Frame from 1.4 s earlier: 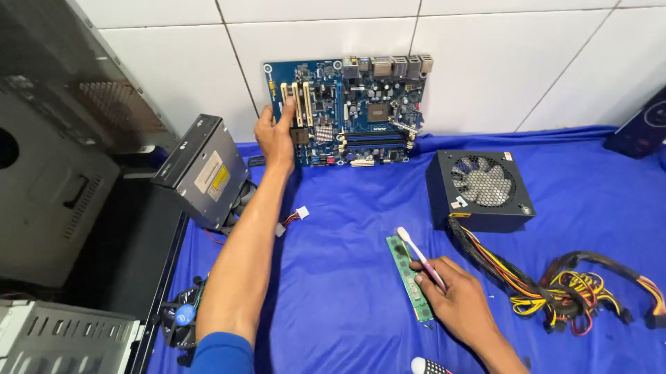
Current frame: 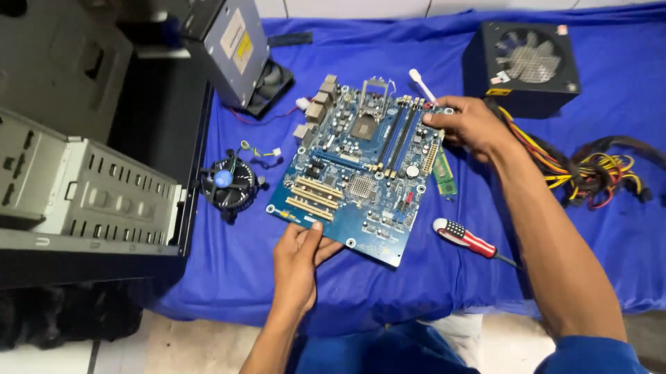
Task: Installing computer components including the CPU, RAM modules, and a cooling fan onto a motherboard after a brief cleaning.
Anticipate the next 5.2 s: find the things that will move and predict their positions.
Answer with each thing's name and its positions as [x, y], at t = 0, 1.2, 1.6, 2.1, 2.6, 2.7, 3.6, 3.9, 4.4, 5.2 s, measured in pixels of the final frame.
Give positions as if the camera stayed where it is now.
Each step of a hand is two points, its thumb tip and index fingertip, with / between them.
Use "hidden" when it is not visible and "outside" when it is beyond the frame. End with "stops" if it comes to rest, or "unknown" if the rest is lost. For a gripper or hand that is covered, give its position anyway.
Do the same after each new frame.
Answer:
blue motherboard: [359, 175] [356, 166] [362, 158] [356, 167] [376, 176] [377, 176] [378, 176] [375, 176] stops
pink and white toothbrush: [427, 92] [438, 80] [434, 61] [431, 90] [433, 74] [449, 76] [469, 115] [450, 115] [480, 138] [480, 138]
square CPU chip: hidden hidden [325, 144] [313, 141] [306, 158] [303, 164] [324, 158] [318, 154] [313, 149] [307, 148]
green RAM stick: [446, 179] [446, 179] [446, 179] [446, 179] [446, 179] [446, 179] hidden hidden hidden [455, 134]
right hand: [424, 121]/[429, 119] [428, 108]/[439, 104] [442, 107]/[446, 102] [430, 132]/[438, 124] [411, 119]/[412, 116] [428, 120]/[429, 115] [443, 159]/[449, 159] [446, 160]/[447, 161] [439, 157]/[442, 156] [438, 152]/[439, 152]

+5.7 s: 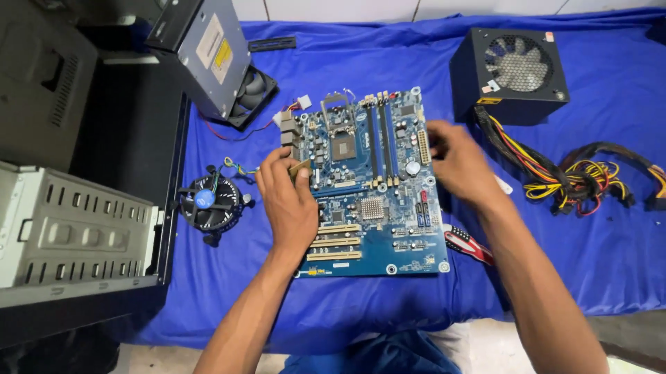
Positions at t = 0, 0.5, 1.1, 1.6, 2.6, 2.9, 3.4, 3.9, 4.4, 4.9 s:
square CPU chip: [300, 168] [307, 169] [325, 156] [346, 134] [343, 150] stops
left hand: [300, 171]/[299, 171] [307, 171]/[304, 173] [328, 161]/[326, 149] [344, 140]/[347, 126] [332, 162]/[334, 144] [332, 164]/[334, 144] [332, 164]/[335, 144] [342, 161]/[339, 146] stops
right hand: [410, 162]/[416, 133] [431, 166]/[438, 140] [425, 154]/[425, 143] [358, 141]/[355, 126] [354, 161]/[351, 150] [354, 162]/[351, 153] [358, 162]/[350, 149] [360, 157]/[353, 147] [359, 159]/[353, 147] [355, 163]/[352, 142]

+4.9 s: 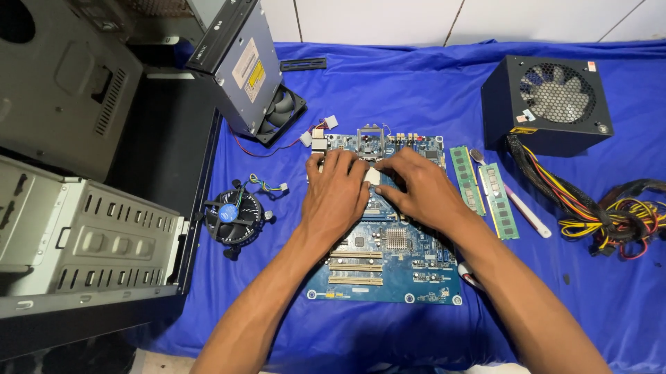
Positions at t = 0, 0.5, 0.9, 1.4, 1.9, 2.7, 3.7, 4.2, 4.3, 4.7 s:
left hand: [365, 184]/[365, 170] [350, 170]/[353, 129] [329, 168]/[350, 137] [336, 169]/[354, 145] [340, 168]/[355, 146] [343, 166]/[355, 145] [360, 175]/[366, 159] [364, 188]/[369, 163] [363, 184]/[369, 163] [357, 178]/[365, 162]
right hand: [380, 187]/[379, 166] [398, 163]/[400, 118] [398, 166]/[388, 156] [388, 197]/[385, 191] [391, 172]/[389, 169] [393, 161]/[391, 159] [394, 148]/[391, 141] [396, 142]/[393, 138] [395, 151]/[392, 147] [390, 177]/[387, 175]

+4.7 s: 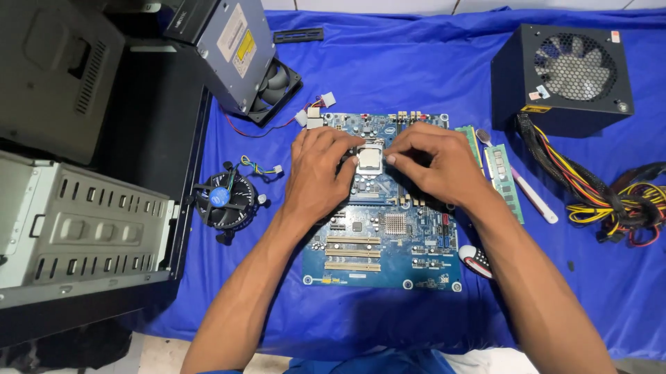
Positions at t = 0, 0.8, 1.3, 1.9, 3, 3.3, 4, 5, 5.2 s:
left hand: [355, 159]/[363, 142] [343, 163]/[366, 140] [346, 162]/[365, 140] [340, 162]/[364, 139] [359, 126]/[364, 120] [358, 123]/[364, 117] stops
right hand: [389, 158]/[387, 156] [397, 160]/[392, 149] [382, 179]/[381, 168] [386, 175]/[382, 172] [369, 171]/[369, 148] [373, 169]/[373, 147] [370, 170]/[369, 146] [376, 154]/[366, 137] [373, 164]/[369, 136]

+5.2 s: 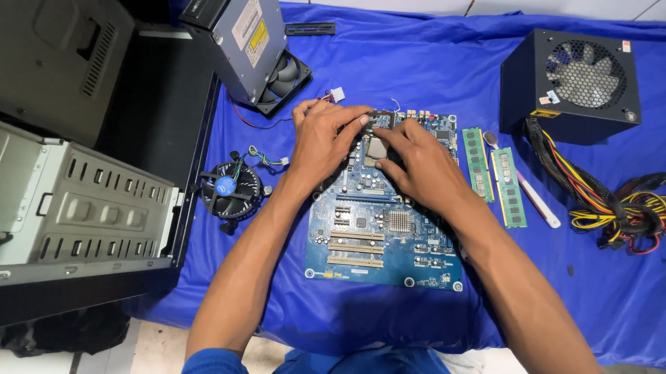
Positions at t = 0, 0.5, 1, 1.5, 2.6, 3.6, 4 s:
left hand: [367, 119]/[374, 110] [367, 119]/[373, 110] [368, 120]/[373, 111] [367, 120]/[373, 111] [367, 119]/[373, 110] [367, 125]/[374, 115] [365, 166]/[367, 161]
right hand: [381, 162]/[378, 133] [387, 147]/[379, 135] [385, 163]/[379, 140] [383, 163]/[378, 140] [384, 154]/[380, 141] [405, 144]/[405, 136] [413, 143]/[406, 125]

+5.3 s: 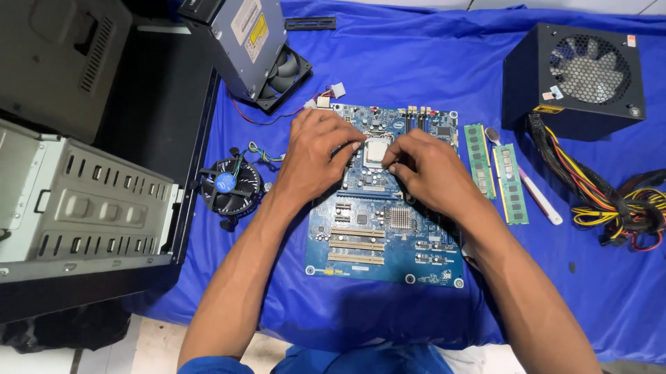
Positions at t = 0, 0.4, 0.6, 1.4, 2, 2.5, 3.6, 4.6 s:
green RAM stick: [510, 184] [510, 184] [510, 184] [510, 184] [508, 182] [506, 181] [419, 148] [413, 148]
left hand: [358, 145]/[364, 141] [355, 144]/[362, 140] [354, 146]/[361, 139] [355, 145]/[363, 141] [336, 126]/[348, 121] [361, 144]/[373, 134] [379, 161]/[384, 157] [380, 162]/[385, 155]
right hand: [392, 169]/[389, 162] [398, 171]/[399, 168] [402, 171]/[404, 171] [402, 169]/[405, 163] [492, 125]/[512, 124] [524, 162]/[528, 157] [422, 135]/[429, 123] [417, 141]/[422, 128]

